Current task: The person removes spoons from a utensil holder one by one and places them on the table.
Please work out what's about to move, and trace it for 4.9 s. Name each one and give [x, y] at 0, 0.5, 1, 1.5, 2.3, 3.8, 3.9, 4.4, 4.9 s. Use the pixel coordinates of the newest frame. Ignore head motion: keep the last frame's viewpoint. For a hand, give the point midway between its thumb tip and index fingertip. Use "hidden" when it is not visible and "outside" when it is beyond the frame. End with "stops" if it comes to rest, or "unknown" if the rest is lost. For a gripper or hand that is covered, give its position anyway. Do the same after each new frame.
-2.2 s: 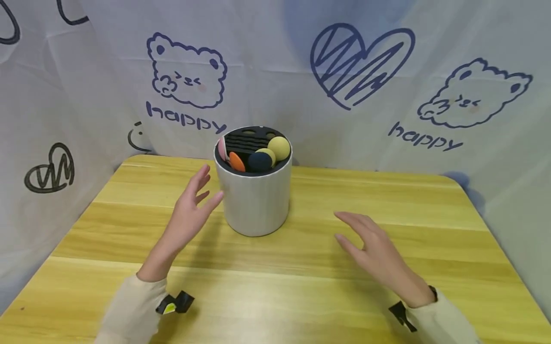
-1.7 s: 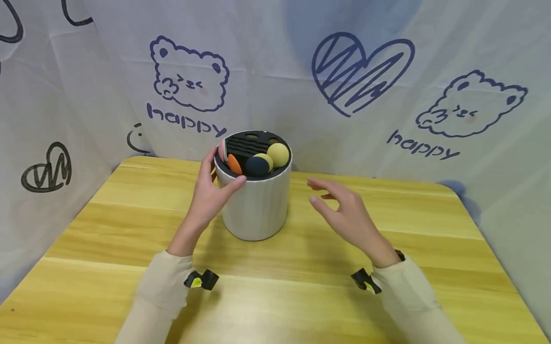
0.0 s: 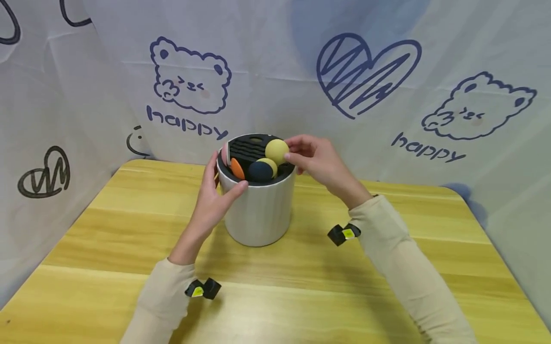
yellow spoon: [276, 152] [282, 143] [296, 119] [310, 109] [314, 161] [307, 234] [307, 235] [311, 244] [310, 248]
right hand: [281, 153] [286, 137] [304, 107] [321, 86] [316, 142] [307, 202] [307, 204] [309, 212] [306, 218]

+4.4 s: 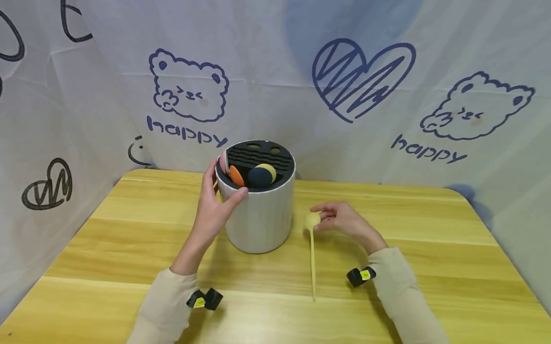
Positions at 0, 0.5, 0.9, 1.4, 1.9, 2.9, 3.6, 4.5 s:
yellow spoon: [313, 248] [312, 253] [311, 255] [311, 256] stops
right hand: [309, 216] [307, 222] [308, 224] [309, 224] [309, 227] [319, 207] [314, 196] [291, 168]

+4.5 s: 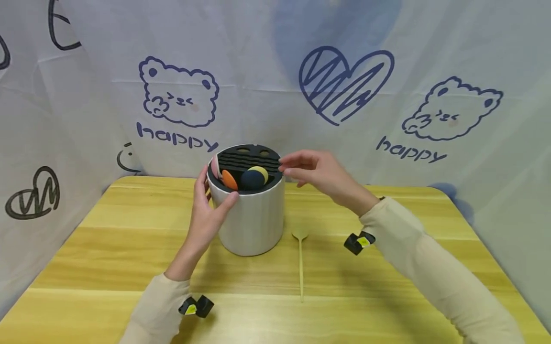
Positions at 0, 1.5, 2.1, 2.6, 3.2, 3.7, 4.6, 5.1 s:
yellow spoon: [263, 172] [258, 170] [259, 158] [264, 140] [283, 114] [303, 129] [311, 196] [310, 217]
right hand: [281, 168] [260, 176] [264, 156] [272, 129] [295, 100] [313, 110] [308, 173] [307, 190]

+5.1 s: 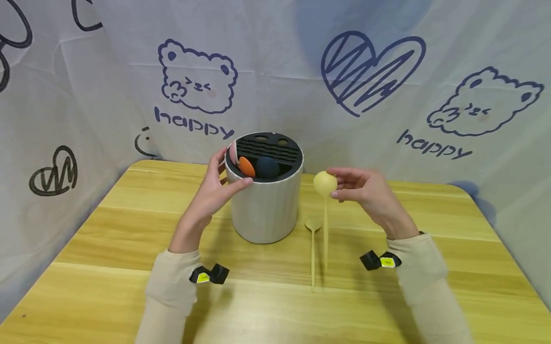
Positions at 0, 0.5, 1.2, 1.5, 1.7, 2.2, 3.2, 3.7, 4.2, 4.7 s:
yellow spoon: [325, 210] [332, 225] [339, 232] [340, 237] [340, 240] [337, 245] [335, 248] stops
right hand: [325, 183] [330, 194] [334, 202] [335, 206] [334, 210] [331, 215] [330, 219] [330, 219] [332, 213] [333, 203]

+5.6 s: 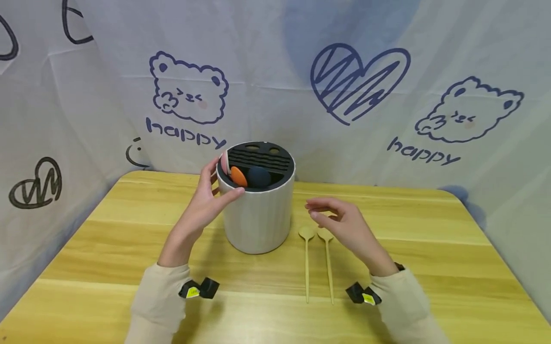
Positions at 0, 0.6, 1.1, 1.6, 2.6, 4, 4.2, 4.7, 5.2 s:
dark blue spoon: [259, 177] [259, 177] [259, 177] [259, 177] [260, 174] [284, 130] [291, 120] [305, 116] [308, 147]
right hand: [304, 206] [286, 172] [272, 167] [266, 167] [265, 175] [292, 115] [301, 105] [313, 97] [317, 127]

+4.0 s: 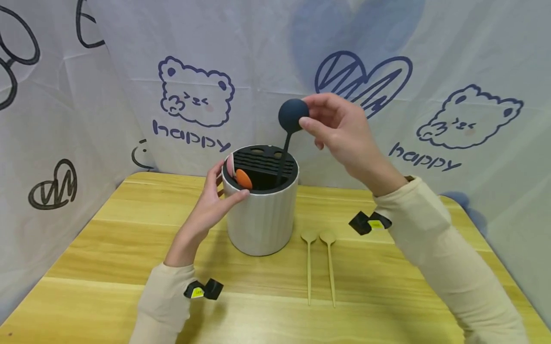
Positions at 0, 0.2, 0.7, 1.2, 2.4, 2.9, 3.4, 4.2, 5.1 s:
dark blue spoon: [289, 133] [297, 124] [311, 119] [313, 150] [314, 207] [315, 222] [324, 231] [337, 243] [350, 257]
right hand: [297, 119] [307, 109] [319, 102] [322, 131] [320, 183] [317, 199] [322, 202] [331, 212] [341, 226]

